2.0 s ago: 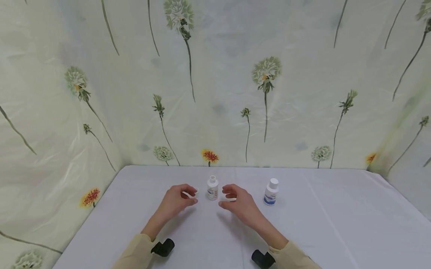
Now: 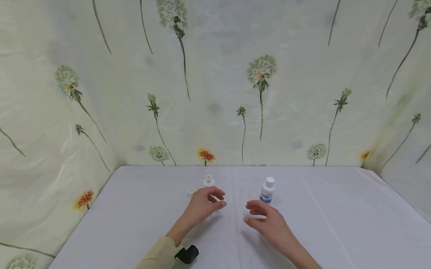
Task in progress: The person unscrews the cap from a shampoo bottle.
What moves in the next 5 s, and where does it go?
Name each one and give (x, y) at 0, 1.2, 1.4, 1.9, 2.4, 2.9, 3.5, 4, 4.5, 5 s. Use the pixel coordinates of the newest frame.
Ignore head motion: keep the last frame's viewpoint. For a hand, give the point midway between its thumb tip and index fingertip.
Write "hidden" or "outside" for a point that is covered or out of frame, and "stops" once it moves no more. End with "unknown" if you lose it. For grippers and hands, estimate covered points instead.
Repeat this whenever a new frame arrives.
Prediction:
left hand: (233, 197) (247, 193) (248, 192) (250, 191) (252, 191) (253, 187) (257, 184) (263, 183) (269, 180) (273, 179)
right hand: (252, 208) (274, 206) (277, 205) (280, 201) (280, 196) (281, 193) (279, 192) (278, 192) (276, 191) (275, 191)

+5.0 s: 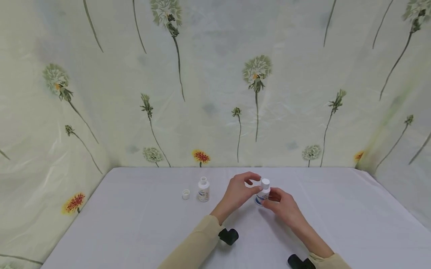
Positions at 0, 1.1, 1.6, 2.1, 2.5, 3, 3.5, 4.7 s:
white bottle with blue label: (263, 195) (262, 196) (260, 196) (257, 197) (253, 200) (248, 202) (245, 207) (240, 217)
white screw cap: (265, 183) (265, 184) (262, 184) (258, 185) (255, 188) (250, 189) (246, 193) (240, 203)
left hand: (269, 180) (271, 182) (269, 182) (265, 183) (262, 186) (257, 187) (254, 191) (248, 201)
right hand: (270, 193) (267, 194) (265, 194) (262, 194) (257, 196) (252, 198) (248, 202) (244, 214)

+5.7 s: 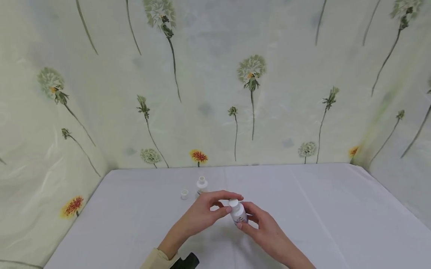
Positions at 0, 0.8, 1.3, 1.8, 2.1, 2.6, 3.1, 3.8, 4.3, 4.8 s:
left hand: (245, 200) (241, 198) (241, 198) (240, 201) (239, 202) stops

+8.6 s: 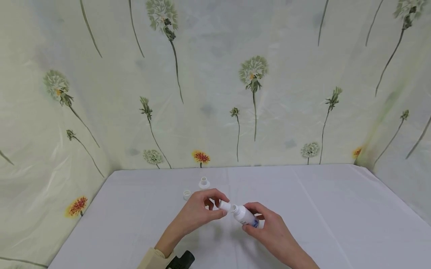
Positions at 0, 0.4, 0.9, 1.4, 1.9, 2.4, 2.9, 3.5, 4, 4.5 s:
white bottle with blue label: (245, 216) (246, 214) (246, 212) (246, 212) (245, 214) (245, 213) (248, 208) (254, 203) (259, 198) (263, 194)
white screw cap: (225, 206) (223, 205) (226, 206) (226, 205) (226, 207) (226, 207) (223, 199) (229, 197) (235, 196) (240, 194)
left hand: (235, 205) (234, 203) (237, 204) (237, 205) (237, 206) (236, 206) (234, 198) (239, 195) (245, 196) (249, 194)
right hand: (249, 214) (249, 212) (250, 208) (249, 209) (249, 211) (249, 211) (251, 206) (257, 199) (262, 195) (267, 191)

